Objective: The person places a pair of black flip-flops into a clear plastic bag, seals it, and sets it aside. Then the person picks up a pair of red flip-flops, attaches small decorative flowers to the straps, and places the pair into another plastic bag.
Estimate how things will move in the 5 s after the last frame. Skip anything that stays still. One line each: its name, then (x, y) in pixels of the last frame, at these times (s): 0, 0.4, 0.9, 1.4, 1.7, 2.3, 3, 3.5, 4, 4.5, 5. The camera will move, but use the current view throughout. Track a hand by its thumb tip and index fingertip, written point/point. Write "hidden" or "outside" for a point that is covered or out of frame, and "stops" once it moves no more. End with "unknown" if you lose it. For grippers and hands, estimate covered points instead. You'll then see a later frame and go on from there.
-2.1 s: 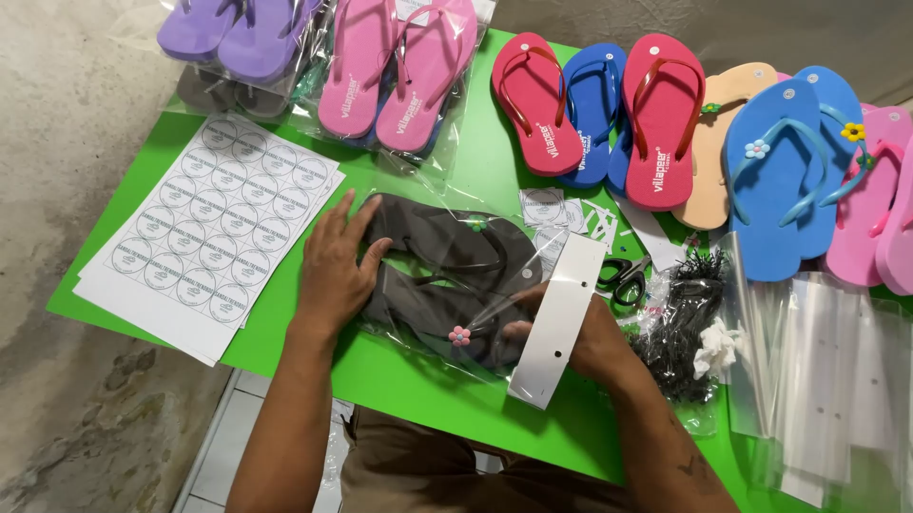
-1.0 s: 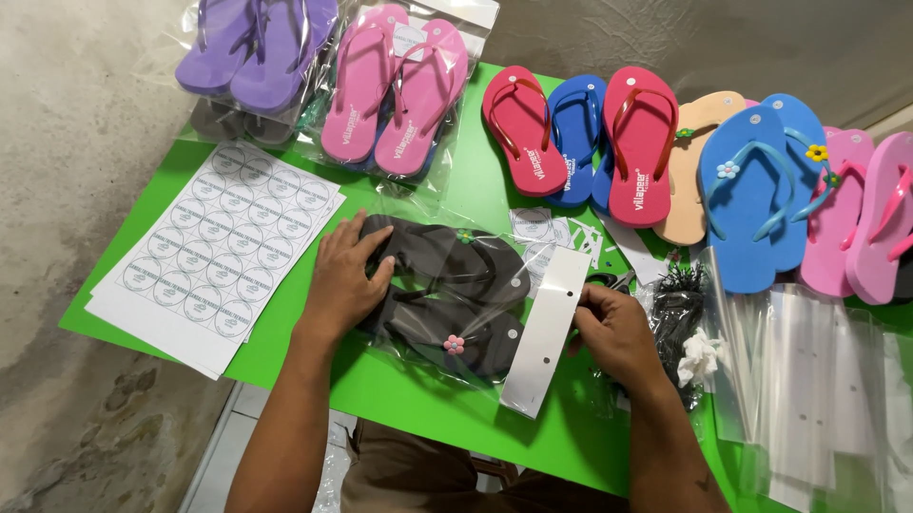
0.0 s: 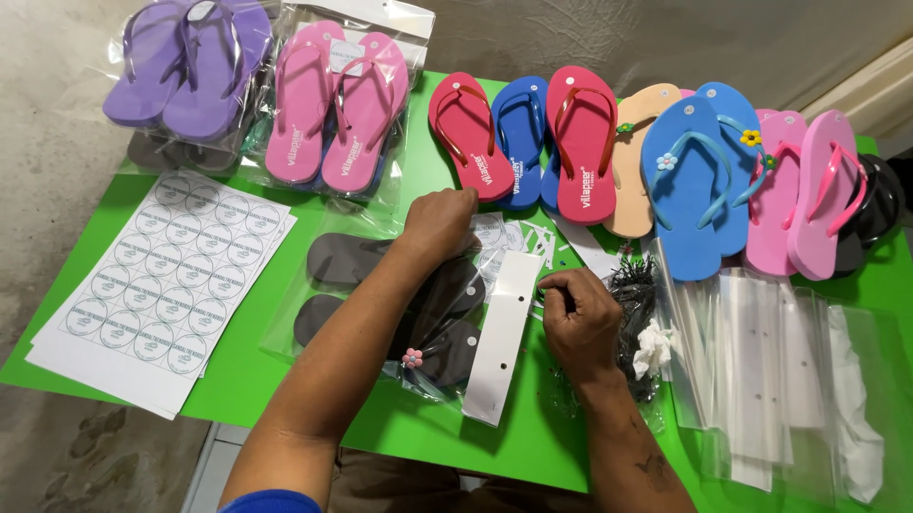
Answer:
small paper logo label: hidden (491, 220) (543, 253) (577, 243) (584, 244) (555, 267) (533, 279) (593, 284) (521, 300) (458, 314) (454, 316)
small paper logo label: hidden (488, 223) (529, 250) (546, 238) (502, 225) (497, 225) stops
left hand: (473, 241)/(467, 216) (479, 233)/(474, 220) (530, 260)/(531, 249) (533, 244)/(523, 238) (493, 229)/(485, 224) (543, 257)/(548, 254) (526, 268)/(516, 273) (407, 317)/(399, 286) (316, 311)/(319, 288) (318, 306)/(320, 289) (316, 239)/(304, 255)
right hand: (558, 285)/(541, 291) (553, 285)/(536, 289) (558, 262)/(561, 243) (597, 252)/(580, 259) (605, 248)/(595, 263) (572, 276)/(573, 274) (541, 284)/(541, 287) (608, 280)/(605, 272) (526, 328)/(524, 319) (466, 313)/(480, 310) (499, 347)/(509, 358)

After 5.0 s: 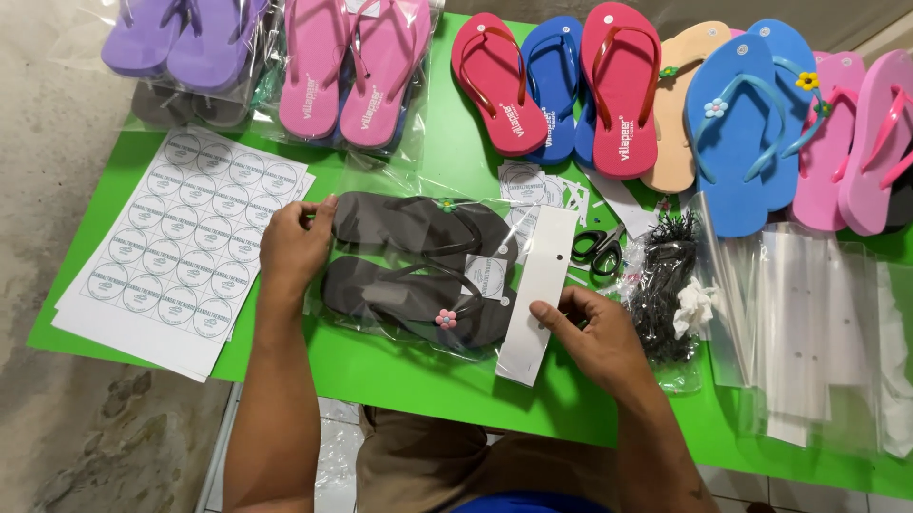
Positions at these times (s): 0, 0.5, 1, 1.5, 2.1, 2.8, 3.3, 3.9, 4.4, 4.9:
clear bag with black flip-flops: (431, 274) (423, 311) (443, 327) (451, 319) (452, 315) (445, 327) (456, 306) (489, 295) stops
small paper logo label: (485, 276) (479, 282) (461, 266) (458, 254) (457, 255) (451, 262) (461, 247) (495, 238) stops
left hand: (338, 198)/(325, 215) (301, 316)/(295, 334) (308, 395)/(306, 417) (277, 404)/(297, 437) (423, 181)/(409, 173) (423, 176)/(407, 181) (417, 192)/(405, 203) (451, 175)/(441, 188) (444, 171)/(443, 188) (433, 167)/(444, 176)
right hand: (534, 307)/(543, 319) (539, 272)/(562, 294) (426, 186)/(455, 195) (457, 126)/(470, 115) (478, 156)/(478, 189) (465, 189)/(480, 221) (557, 184)/(570, 179) (564, 198)/(571, 205) (591, 184)/(580, 195) (584, 192)/(577, 194)

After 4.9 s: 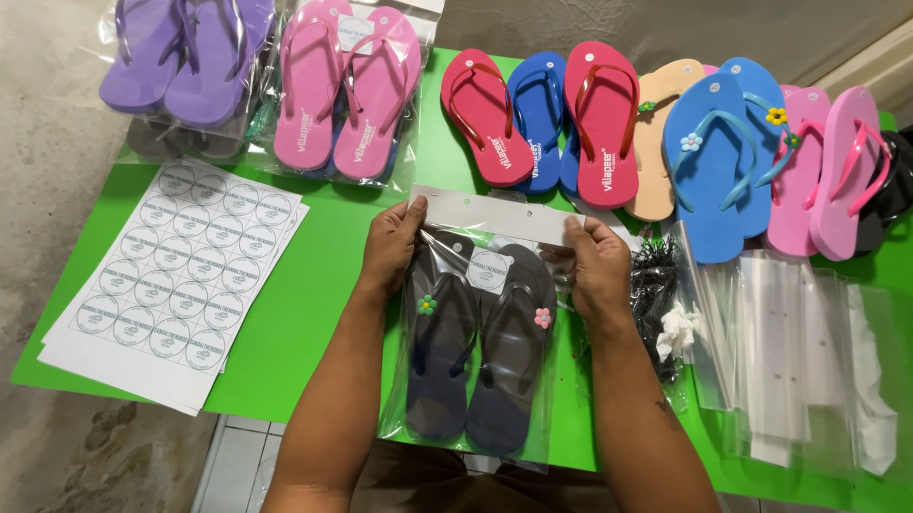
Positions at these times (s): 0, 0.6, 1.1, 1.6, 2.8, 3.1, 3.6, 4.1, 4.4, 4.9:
clear bag with black flip-flops: (478, 328) (479, 320) (486, 310) (485, 300) (484, 293) (482, 302) (483, 308) (477, 314) (440, 229) (328, 45)
small paper logo label: (488, 269) (486, 263) (487, 250) (483, 242) (479, 237) (479, 243) (477, 246) (471, 256) (437, 172) outside
left hand: (425, 200)/(436, 208) (440, 213)/(436, 205) (437, 204)/(431, 196) (428, 195)/(422, 192) (420, 197)/(418, 186) (416, 199)/(414, 188) (400, 321)/(414, 309) (417, 406)/(416, 376) (359, 319)/(374, 297) (214, 116)/(261, 108)
right hand: (571, 225)/(564, 226) (561, 229)/(562, 226) (560, 228)/(560, 233) (563, 235)/(561, 247) (541, 398)/(547, 350) (544, 386)/(548, 350) (550, 387)/(549, 352) (539, 410)/(543, 374) (496, 337)/(501, 302) (375, 130)/(390, 111)

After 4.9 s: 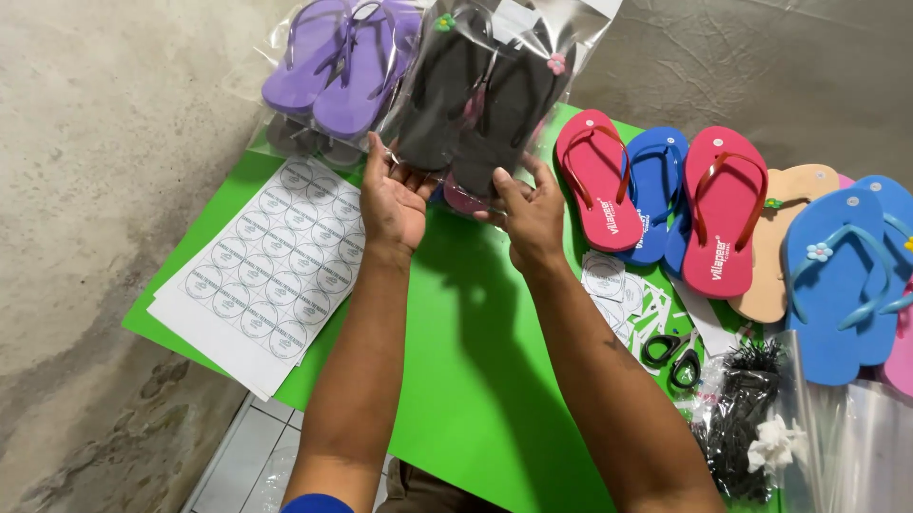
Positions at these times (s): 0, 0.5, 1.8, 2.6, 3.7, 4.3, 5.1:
clear bag with black flip-flops: (482, 88) (478, 107) (477, 108) (463, 114) (478, 117) stops
small paper logo label: (514, 21) (497, 45) (497, 51) (483, 54) (500, 59) stops
left hand: (367, 131)/(401, 130) (416, 161)/(400, 163) (492, 208)/(504, 222) (473, 214)/(459, 213) (540, 275)/(543, 266) (584, 332)/(569, 294) (570, 315)/(563, 298)
right hand: (499, 170)/(514, 155) (492, 174)/(487, 184) (561, 53)/(557, 72) (465, 89)/(484, 29) (601, 394)/(586, 378) (589, 375)/(592, 379) (581, 377)/(582, 384)

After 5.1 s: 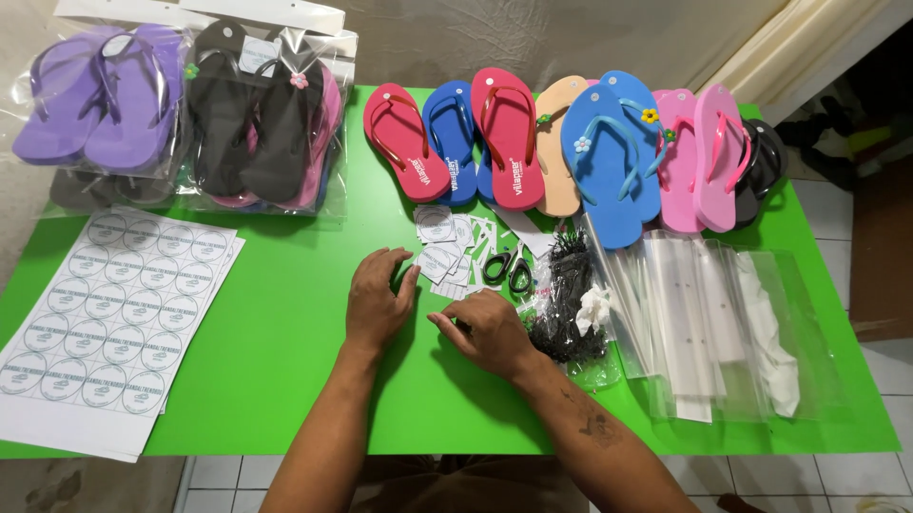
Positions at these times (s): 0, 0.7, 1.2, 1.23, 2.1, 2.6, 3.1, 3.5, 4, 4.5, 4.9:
red flip-flop: (405, 144) (405, 144) (415, 137) (419, 140) (461, 182) (388, 238) (387, 253) (421, 219) (419, 220) (383, 253) (462, 308)
left hand: (417, 269)/(408, 256) (412, 215)/(408, 206) (429, 218)/(397, 201) (434, 228)/(402, 208) (448, 257)/(439, 238) (454, 270)/(449, 234) (418, 251)/(393, 248) (430, 260)/(411, 226) (440, 268)/(407, 224) (360, 234)/(339, 215) (459, 286)/(451, 242)
right hand: (432, 316)/(439, 323) (433, 317)/(442, 323) (469, 282)/(475, 303) (475, 276)/(486, 289) (495, 261)/(481, 252) (455, 285)/(462, 244) (430, 326)/(431, 282) (482, 274)/(465, 296) (476, 279)/(459, 300) (452, 310)/(427, 288) (477, 275)/(470, 261)

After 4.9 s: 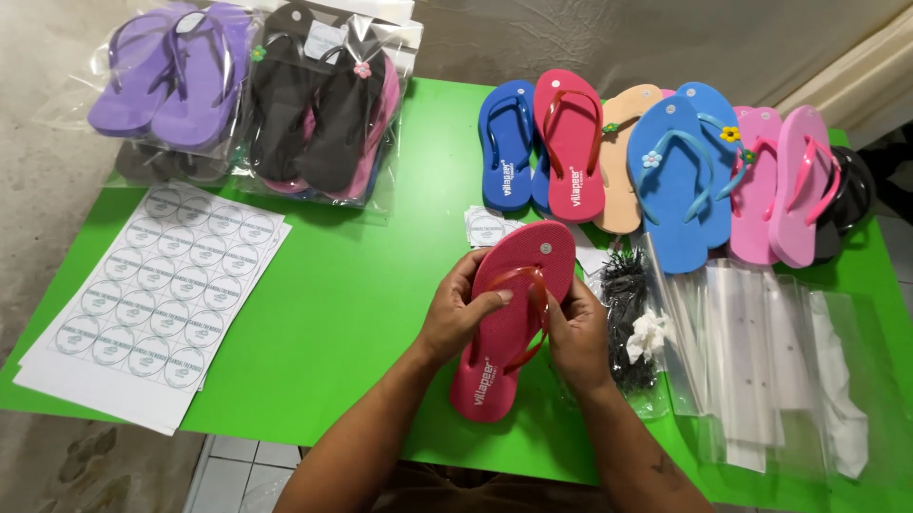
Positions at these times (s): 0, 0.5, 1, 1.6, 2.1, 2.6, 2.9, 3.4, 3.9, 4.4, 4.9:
red flip-flop: (512, 318) (481, 361) (477, 344) (479, 360) (481, 357) (488, 337) (495, 329) (477, 295) (474, 292) (457, 274) (404, 276)
left hand: (512, 295)/(507, 247) (503, 284)/(510, 285) (447, 238)/(499, 258) (526, 299)/(510, 301) (521, 295)/(507, 298) (442, 247)/(485, 252) (499, 277)/(526, 300) (445, 239)/(443, 224) (439, 241)/(440, 222) (411, 236)/(409, 217) (378, 226)/(381, 206)
right hand: (533, 286)/(526, 269) (540, 293)/(519, 257) (539, 279)/(538, 273) (511, 299)/(511, 280) (507, 296)/(509, 280) (517, 278)/(517, 261) (555, 278)/(543, 247) (511, 299)/(504, 268) (512, 289)/(500, 270) (463, 345)/(466, 310) (473, 381)/(474, 297)

